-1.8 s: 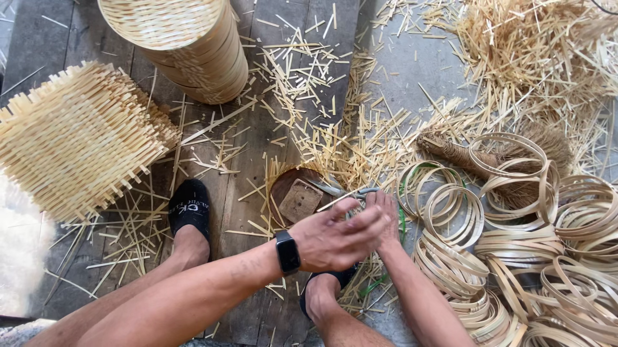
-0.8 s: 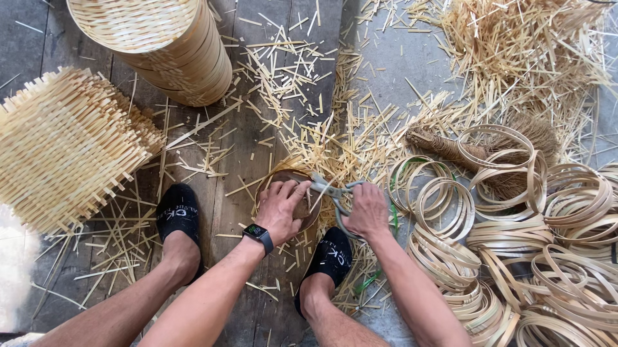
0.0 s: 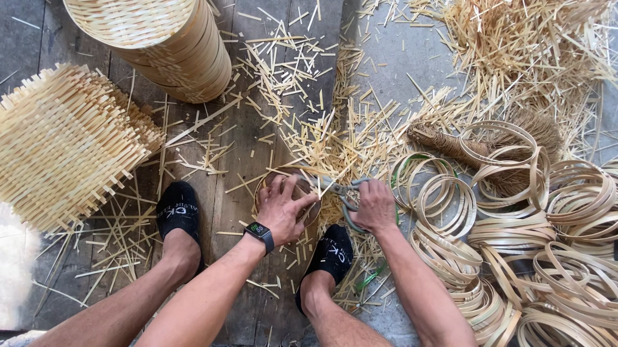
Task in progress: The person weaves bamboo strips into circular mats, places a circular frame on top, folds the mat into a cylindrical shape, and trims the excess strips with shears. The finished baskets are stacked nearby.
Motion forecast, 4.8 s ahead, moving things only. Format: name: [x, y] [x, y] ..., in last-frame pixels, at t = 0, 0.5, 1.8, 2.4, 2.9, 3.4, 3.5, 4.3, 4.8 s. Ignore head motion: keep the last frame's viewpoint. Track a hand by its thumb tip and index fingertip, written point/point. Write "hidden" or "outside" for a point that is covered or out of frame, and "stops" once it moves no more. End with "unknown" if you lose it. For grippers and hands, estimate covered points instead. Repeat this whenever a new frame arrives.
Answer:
metal shears: [341, 191] [338, 192] [374, 178] stops
round wooden mold with block handle: [290, 198] [293, 202] [298, 209] [293, 209] [296, 196] [296, 194] [303, 193] [333, 222] [321, 229]
shallow round bamboo basket: [288, 198] [290, 203] [295, 208] [290, 209] [293, 198] [284, 187] [286, 183] [258, 184] [264, 86]
left hand: [298, 226]/[317, 201] [294, 232]/[314, 222] [292, 172]/[286, 170] [265, 203]/[258, 200] [279, 215]/[282, 216] [263, 183]/[265, 167] [272, 183]/[275, 166] [276, 185]/[260, 166] [237, 141]/[256, 132]
right hand: [353, 199]/[364, 194] [347, 202]/[362, 192] [321, 204]/[323, 203] [319, 215]/[319, 213] [311, 219]/[309, 218] [352, 188]/[370, 177] [319, 204]/[336, 178] [346, 224]/[328, 219] [338, 226]/[319, 223]

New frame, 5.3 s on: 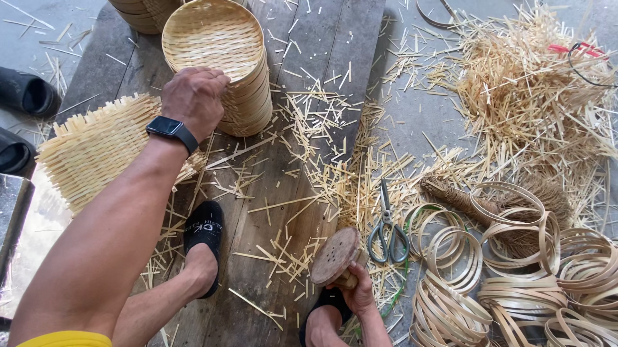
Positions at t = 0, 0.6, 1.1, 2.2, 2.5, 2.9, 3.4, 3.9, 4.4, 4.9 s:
round wooden mold with block handle: [337, 257] [330, 241] [306, 219] [303, 215] hidden hidden hidden hidden hidden hidden
shallow round bamboo basket: [212, 40] [231, 50] stops
woven bamboo mat: [106, 149] [106, 149] [106, 149] [230, 181] [316, 212] [313, 217] [310, 226] [314, 222] stops
thin bamboo ring: hidden hidden hidden hidden hidden hidden hidden [472, 240] [377, 251] [358, 305]
left hand: [211, 83]/[228, 80] [285, 170]/[280, 152] [266, 200]/[258, 177] [249, 198]/[247, 202] [319, 264]/[327, 248] [289, 209]/[281, 205] [290, 218]/[276, 209] [291, 201]/[262, 180] [326, 188]/[334, 196] [327, 227]/[337, 239]
right hand: [354, 261]/[337, 259] [350, 246]/[330, 237] [333, 231]/[326, 231] [352, 235]/[336, 234] [342, 226]/[344, 221] [339, 225]/[345, 217] [353, 232]/[360, 227] [460, 249]/[459, 253] [403, 266]/[399, 257] [361, 248]/[364, 240]

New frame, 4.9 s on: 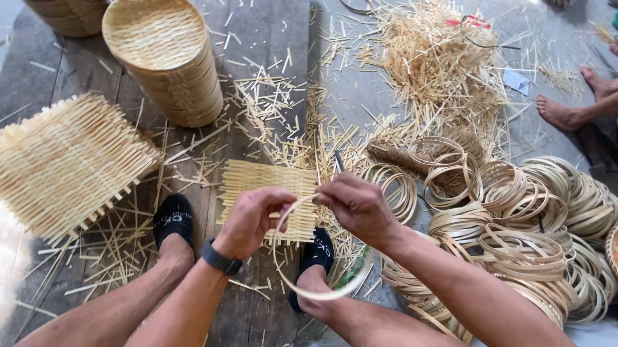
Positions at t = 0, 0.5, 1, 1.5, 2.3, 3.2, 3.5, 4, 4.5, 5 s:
woven bamboo mat: [268, 200] [268, 200] [268, 200] [268, 200] [268, 200] [268, 200] [268, 200] [268, 200] [282, 198] [274, 205]
thin bamboo ring: [322, 247] [305, 245] [278, 211] [279, 197] [272, 204] [275, 202] [273, 202] [273, 205] [281, 205] [275, 208]
left hand: [283, 185]/[293, 196] [270, 167]/[277, 204] [252, 168]/[254, 182] [241, 170]/[240, 186] [241, 197]/[240, 192] [244, 198]/[239, 192] [244, 197]/[239, 192] [244, 201]/[240, 195] [274, 180]/[276, 177] [274, 176]/[274, 178]
right hand: [316, 198]/[317, 192] [285, 199]/[286, 191] [322, 175]/[316, 196] [326, 174]/[324, 195] [301, 199]/[304, 193] [304, 199]/[307, 193] [302, 199]/[306, 194] [302, 201]/[306, 195] [259, 230]/[262, 194] [279, 180]/[281, 177]

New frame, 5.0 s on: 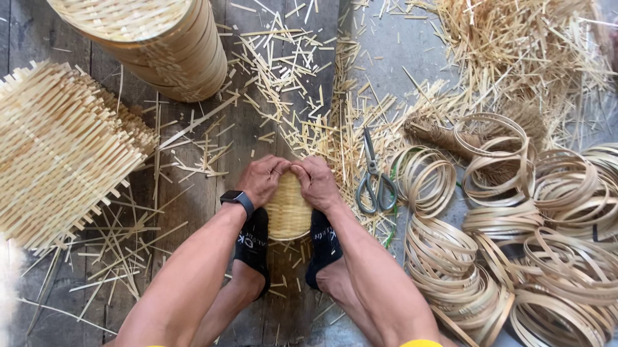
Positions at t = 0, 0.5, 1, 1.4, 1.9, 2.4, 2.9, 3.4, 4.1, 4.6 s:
metal shears: [373, 174] [373, 174] [369, 181] [360, 184] [338, 205] [331, 192] [332, 189] [337, 194] [333, 191] [329, 190]
left hand: [287, 163]/[287, 163] [288, 164]/[285, 164] [270, 232]/[279, 224] [297, 209]/[258, 172] [293, 217]/[275, 174] [283, 227]/[291, 183] [302, 222]/[300, 179] [290, 230]/[305, 188] [298, 222]/[289, 178] [288, 229]/[303, 186]
right hand: [293, 170]/[296, 165] [321, 157]/[314, 160] [372, 215]/[377, 208] [354, 208]/[362, 201] [341, 218]/[356, 206] [345, 202]/[356, 196] [346, 202]/[355, 194] [348, 198]/[357, 195] [343, 205]/[357, 192] [342, 202]/[354, 197]

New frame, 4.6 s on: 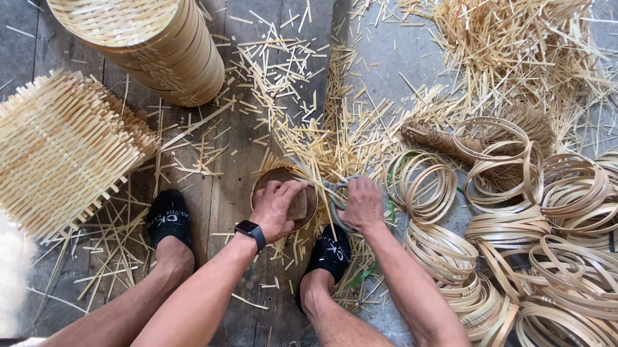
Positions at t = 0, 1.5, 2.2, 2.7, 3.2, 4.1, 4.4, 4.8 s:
metal shears: [330, 188] [329, 191] [366, 171] stops
round wooden mold with block handle: [288, 199] [287, 206] [284, 211] [292, 217] [289, 212] [287, 194] [306, 195] [307, 200]
woven bamboo mat: [284, 199] [285, 206] [284, 210] [292, 215] [288, 211] [285, 195] [290, 191] [278, 187]
left hand: [286, 222]/[301, 181] [288, 234]/[309, 202] [282, 181]/[264, 170] [295, 179]/[290, 177] [262, 201]/[257, 196] [268, 213]/[269, 206] [283, 196]/[281, 175] [256, 173]/[266, 179]
right hand: [343, 199]/[356, 196] [348, 200]/[356, 191] [345, 198]/[360, 186] [318, 203]/[322, 205] [317, 212]/[316, 214] [311, 214]/[311, 212] [299, 209]/[317, 189] [311, 207]/[300, 202]

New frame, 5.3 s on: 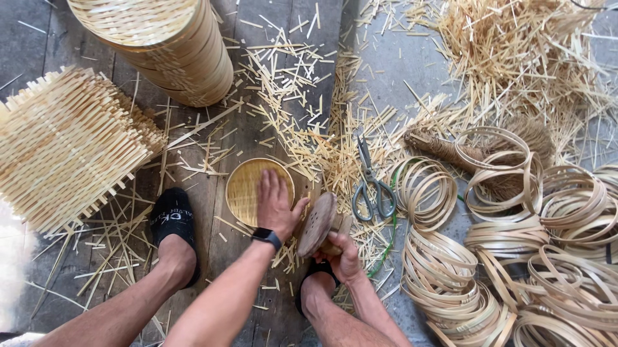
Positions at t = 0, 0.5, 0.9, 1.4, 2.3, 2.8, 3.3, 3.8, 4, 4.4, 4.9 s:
round wooden mold with block handle: [320, 227] [315, 229] [312, 229] [309, 227] [286, 191] [280, 189] hidden hidden hidden hidden hidden
woven bamboo mat: [259, 192] [226, 37] outside outside stops
woven bamboo mat: [66, 149] [66, 149] [66, 149] [66, 149] [56, 129] [137, 160] [289, 186] [287, 190] [289, 189] [292, 186] [300, 193]
thin bamboo ring: hidden hidden hidden hidden hidden hidden hidden hidden hidden [437, 185] [323, 210]
left hand: [300, 198]/[278, 174] [213, 108]/[228, 99] [128, 28]/[146, 19] [197, 92]/[189, 65] [107, 178]/[87, 148] [168, 172]/[179, 162] [271, 211]/[263, 190] [251, 187]/[242, 177] [256, 185]/[243, 171] [252, 175]/[222, 154] [287, 158]/[299, 164]
right hand: [336, 235]/[317, 236] [332, 237]/[314, 235] [331, 239]/[312, 238] [327, 233]/[319, 239] [303, 208]/[296, 221] [329, 200]/[318, 202] [324, 199]/[324, 193] [319, 204]/[324, 193] [331, 198]/[337, 190] [419, 199]/[424, 203] [369, 246]/[366, 241]

